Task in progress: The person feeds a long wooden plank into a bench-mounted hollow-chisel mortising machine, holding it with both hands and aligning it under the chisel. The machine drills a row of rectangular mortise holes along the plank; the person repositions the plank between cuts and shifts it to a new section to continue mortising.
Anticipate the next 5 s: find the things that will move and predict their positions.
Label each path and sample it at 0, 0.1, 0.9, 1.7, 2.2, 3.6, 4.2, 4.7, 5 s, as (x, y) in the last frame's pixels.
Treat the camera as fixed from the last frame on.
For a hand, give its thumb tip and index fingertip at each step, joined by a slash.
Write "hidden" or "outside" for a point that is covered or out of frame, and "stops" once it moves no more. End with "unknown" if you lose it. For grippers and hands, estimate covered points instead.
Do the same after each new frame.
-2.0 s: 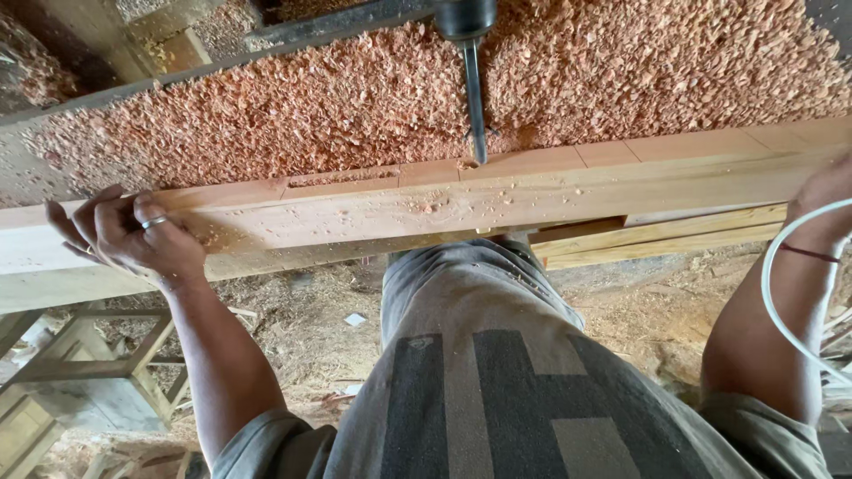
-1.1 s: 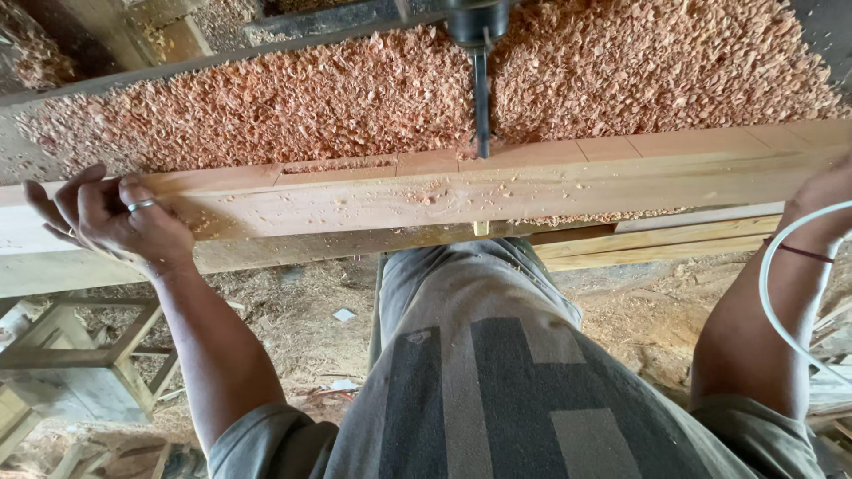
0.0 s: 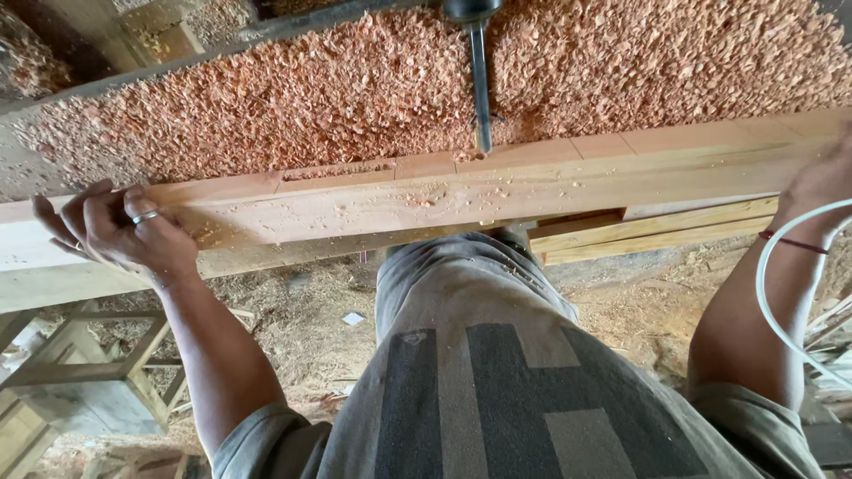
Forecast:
long wooden plank: (437, 194) (438, 194) (434, 190) (438, 169) (427, 195) (424, 184) (418, 179) (415, 202) (417, 198)
left hand: (127, 205)/(123, 192) (127, 205)/(122, 193) (115, 205)/(113, 192) (122, 199)/(118, 190) (123, 209)/(119, 198) (107, 203)/(112, 200) (97, 185)/(100, 187) (99, 202)/(100, 199) (93, 193)/(102, 199)
right hand: outside/(836, 102) outside/(841, 101) outside outside outside/(833, 130) outside/(841, 72) (844, 92)/(817, 80) (844, 125)/(825, 144) (843, 133)/(819, 141)

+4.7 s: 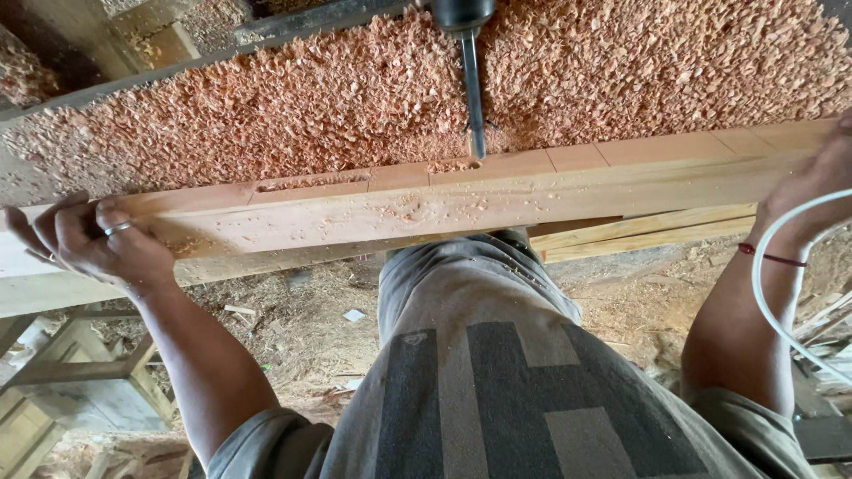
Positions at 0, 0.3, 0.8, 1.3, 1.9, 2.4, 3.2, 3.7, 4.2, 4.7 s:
long wooden plank: (413, 204) (415, 199) (414, 198) (408, 189) (411, 197) (405, 200) (408, 186) (401, 202) stops
left hand: (95, 206)/(97, 202) (89, 197)/(99, 202) (95, 204)/(89, 195) (86, 197)/(95, 211) (98, 201)/(92, 201) (93, 206)/(88, 203) (80, 189)/(77, 192) (82, 206)/(78, 194) (76, 204)/(73, 197) (75, 210)/(70, 201)
right hand: outside/(833, 142) outside/(827, 138) outside/(834, 104) outside/(837, 85) (842, 121)/(817, 121) (845, 123)/(824, 131) outside/(839, 103) (832, 128)/(819, 132) (842, 125)/(824, 129) (841, 130)/(820, 127)

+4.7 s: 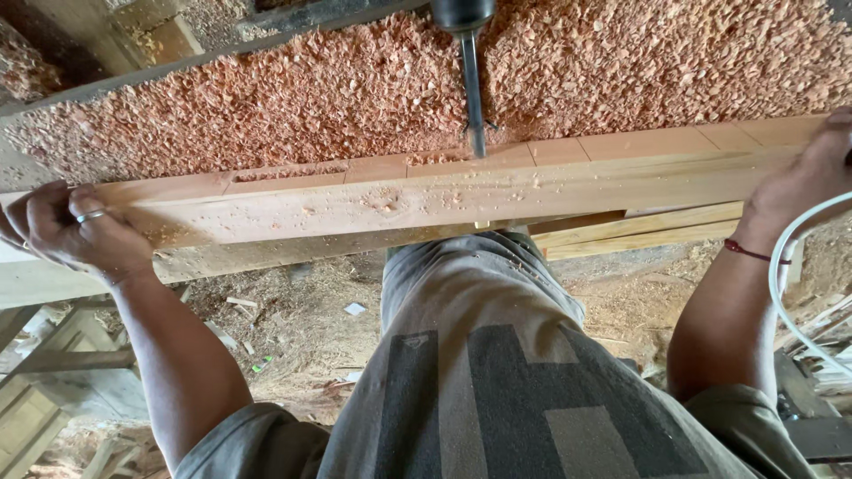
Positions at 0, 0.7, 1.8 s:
right hand: (842, 130)/(821, 127) outside/(829, 104) (842, 127)/(820, 129)

